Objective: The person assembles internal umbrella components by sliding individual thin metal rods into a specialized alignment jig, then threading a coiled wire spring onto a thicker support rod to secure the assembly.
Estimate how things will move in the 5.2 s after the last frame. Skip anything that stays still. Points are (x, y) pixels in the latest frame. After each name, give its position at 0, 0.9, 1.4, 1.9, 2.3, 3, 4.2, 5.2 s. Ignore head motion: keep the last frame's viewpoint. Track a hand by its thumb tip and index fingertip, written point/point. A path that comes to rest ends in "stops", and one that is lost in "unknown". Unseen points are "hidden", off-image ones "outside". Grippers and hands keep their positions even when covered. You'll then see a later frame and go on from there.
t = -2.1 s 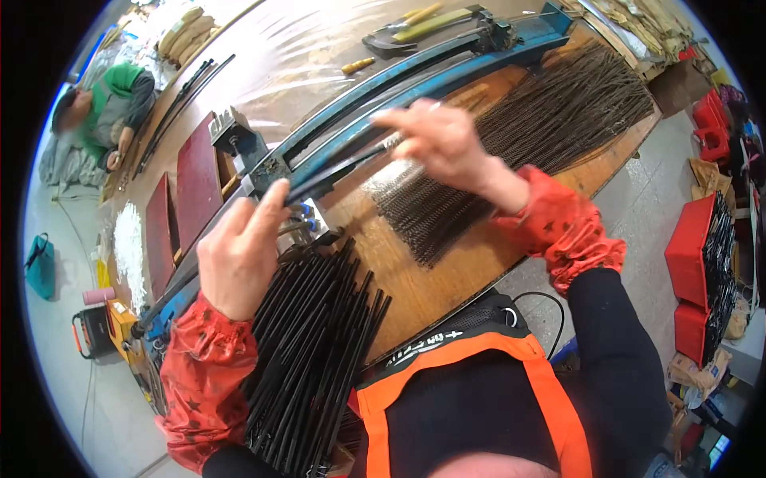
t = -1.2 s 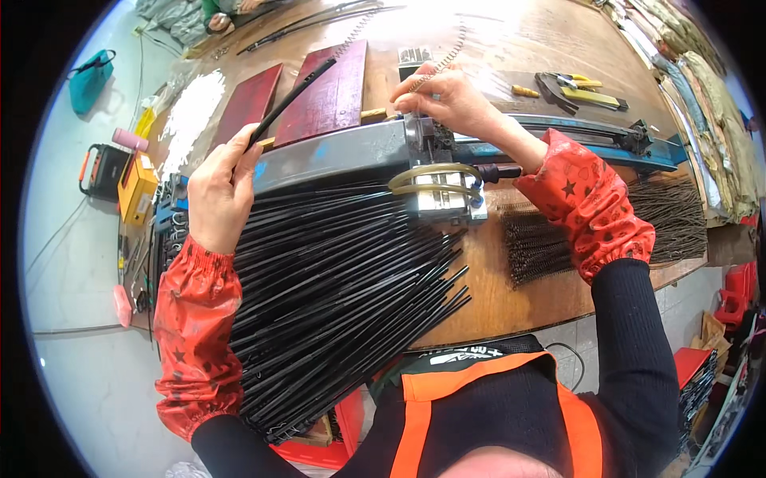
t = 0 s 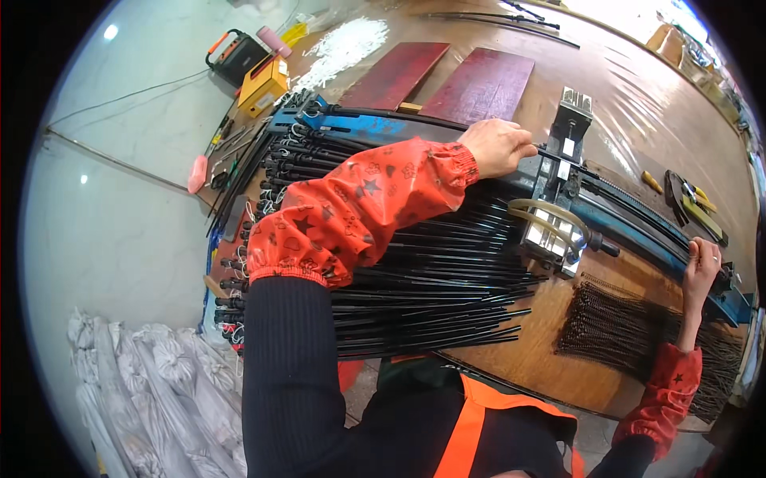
black umbrella shaft: (461, 128) (487, 134) (473, 131) (468, 115) (287, 116) (326, 106) (389, 131) hidden
long coiled wire spring: (634, 206) hidden hidden (635, 197) (513, 103) (589, 37) hidden hidden
left hand: (533, 150)/(522, 145) (523, 147)/(517, 139) (534, 154)/(525, 151) (535, 147)/(528, 138) (363, 104)/(352, 98) (410, 98)/(404, 88) (481, 164)/(504, 156) (216, 146)/(219, 144)
right hand: (694, 243)/(697, 243) (601, 254)/(607, 237) (631, 250)/(637, 229) (666, 224)/(669, 225) (570, 146)/(578, 146) (584, 95)/(556, 108) (639, 243)/(639, 218) (682, 274)/(684, 250)

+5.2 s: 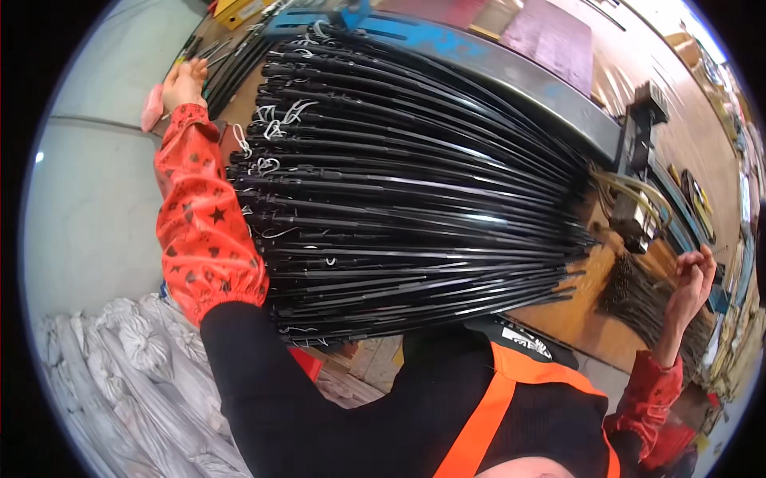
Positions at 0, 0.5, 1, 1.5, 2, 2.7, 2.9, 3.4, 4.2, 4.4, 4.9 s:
black umbrella shaft: hidden (468, 134) (481, 124) (516, 199) (603, 223) (636, 193) (657, 177) (672, 189) (679, 98) (656, 53) (522, 28)
long coiled wire spring: hidden (675, 298) (660, 288) (668, 299) (679, 315) (683, 297) (679, 284) (689, 287) (716, 201) (733, 197) (695, 78)
left hand: (186, 59)/(189, 56) (502, 157)/(500, 155) (495, 153)/(513, 147) (509, 206)/(548, 196) (569, 215)/(611, 215) (631, 195)/(652, 197) (649, 185)/(667, 188) (665, 199)/(682, 209) (674, 104)/(689, 106) (657, 66)/(669, 58) (534, 39)/(548, 21)
right hand: (696, 264)/(700, 246) (628, 278)/(630, 263) (604, 249)/(604, 231) (613, 256)/(604, 247) (639, 275)/(651, 267) (661, 255)/(676, 234) (661, 246)/(673, 227) (682, 248)/(701, 238) (682, 251)/(686, 243) (679, 202)/(672, 195) (626, 115)/(624, 111)

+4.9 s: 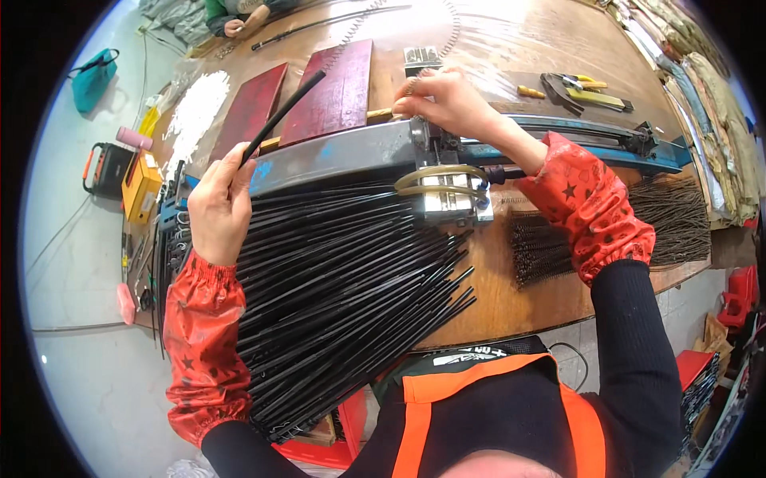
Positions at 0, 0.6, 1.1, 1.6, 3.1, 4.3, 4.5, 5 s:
black umbrella shaft: (233, 167) (293, 152) (317, 141) (331, 137) (310, 106) hidden hidden hidden
black umbrella shaft: hidden hidden hidden hidden hidden (430, 266) (436, 266) (513, 143)
long coiled wire spring: (413, 2) (523, 120) (514, 123) (523, 121) hidden hidden hidden hidden
long coiled wire spring: hidden hidden hidden hidden hidden (606, 240) (595, 259) (642, 219)
left hand: (248, 162)/(246, 138) (348, 141)/(351, 126) (394, 124)/(382, 124) (395, 131)/(388, 121) (330, 131)/(328, 124) (488, 260)/(476, 257) (488, 257)/(481, 252) (541, 173)/(581, 161)
right hand: (397, 108)/(399, 104) (595, 123)/(595, 122) (596, 124)/(600, 123) (597, 123)/(598, 119) (551, 198)/(568, 193) (531, 255)/(522, 235) (527, 254)/(518, 233) (602, 190)/(611, 165)

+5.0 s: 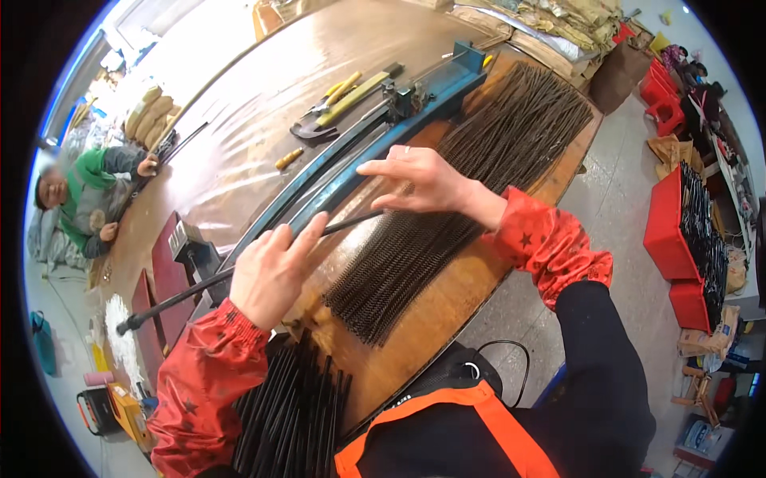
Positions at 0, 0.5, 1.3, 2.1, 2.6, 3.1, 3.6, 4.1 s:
black umbrella shaft: (254, 263) (272, 260) (260, 292) (243, 296) (157, 310) (135, 372) (149, 380) (177, 336)
long coiled wire spring: (455, 177) (464, 118) (476, 223) (443, 185) (265, 181) (172, 199) (130, 258) (270, 199)
left hand: (295, 259)/(315, 216) (308, 254)/(313, 226) (312, 280)/(317, 258) (271, 287)/(277, 262) (172, 304)/(166, 276) (140, 363)/(128, 346) (155, 371)/(144, 358) (206, 299)/(202, 290)
right hand: (388, 196)/(375, 166) (453, 119)/(457, 112) (379, 257)/(362, 225) (361, 230)/(356, 214) (370, 184)/(363, 173) (196, 280)/(195, 272) (204, 288)/(207, 282) (354, 128)/(357, 126)

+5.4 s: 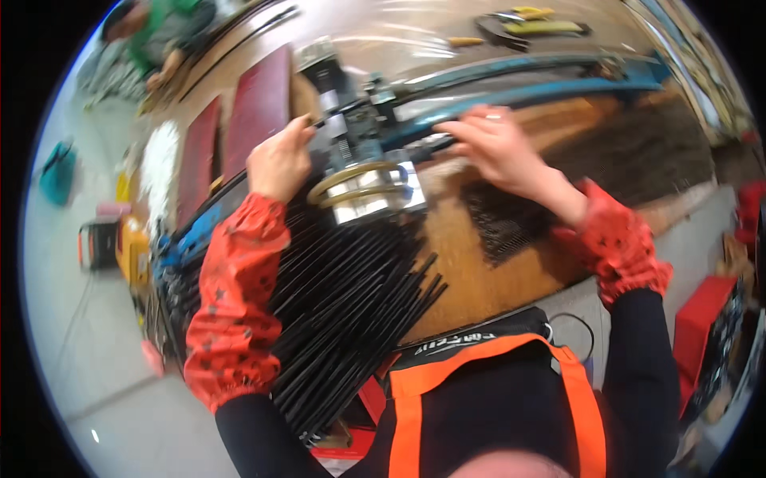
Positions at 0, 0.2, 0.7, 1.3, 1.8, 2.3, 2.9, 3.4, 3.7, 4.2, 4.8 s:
black umbrella shaft: (278, 152) (282, 153) (224, 163) hidden hidden hidden hidden hidden hidden hidden hidden
black umbrella shaft: hidden hidden hidden (312, 313) (375, 288) (360, 291) (315, 315) (285, 305) (286, 297) (291, 279) (355, 193)
long coiled wire spring: hidden hidden hidden (541, 161) (577, 187) (556, 202) (545, 218) (543, 220) (541, 220) (536, 207) (582, 169)
left hand: (309, 131)/(304, 127) (306, 131)/(299, 129) (249, 144)/(252, 132) (346, 288)/(336, 285) (415, 269)/(415, 253) (450, 254)/(447, 246) (321, 302)/(311, 303) (220, 353)/(217, 364) (211, 358)/(210, 357) (200, 335)/(191, 330) (368, 177)/(395, 143)
right hand: (457, 148)/(447, 128) (447, 152)/(442, 136) (488, 204)/(494, 185) (487, 176)/(495, 173) (489, 227)/(488, 215) (488, 223)/(472, 212) (453, 230)/(457, 220) (449, 230)/(452, 217) (446, 230)/(449, 218) (447, 222)/(451, 215) (512, 172)/(519, 134)

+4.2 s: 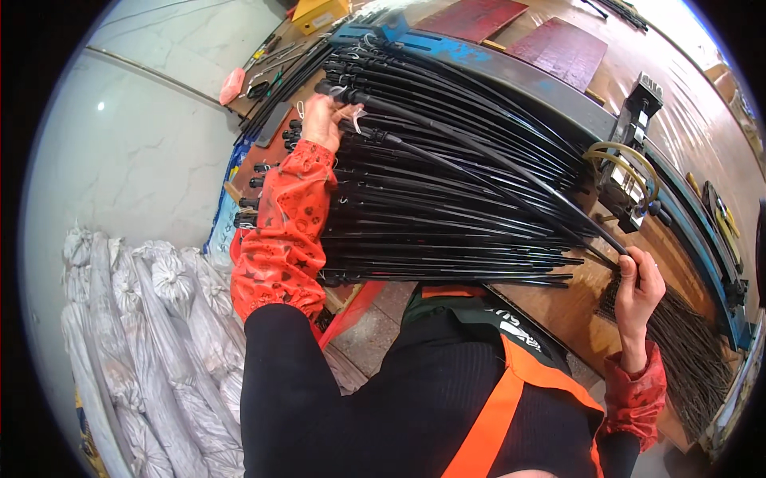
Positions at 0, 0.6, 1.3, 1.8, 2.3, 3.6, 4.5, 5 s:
black umbrella shaft: (497, 155) (642, 179) (678, 193) (663, 175) (592, 32) (549, 71) (552, 76) (568, 87)
long coiled wire spring: (668, 305) (687, 321) (704, 329) (703, 296) (719, 159) (691, 191) hidden hidden
left hand: (333, 100)/(329, 90) (646, 182)/(672, 189) (671, 201)/(686, 209) (650, 181)/(675, 194) (602, 44)/(614, 34) (605, 113)/(602, 103) (605, 117)/(597, 109) (599, 109)/(593, 102)
right hand: (621, 254)/(625, 254) (671, 275)/(688, 263) (697, 271)/(721, 261) (690, 261)/(707, 246) (671, 158)/(666, 151) (722, 253)/(723, 253) (700, 249)/(706, 228) (650, 230)/(657, 219)

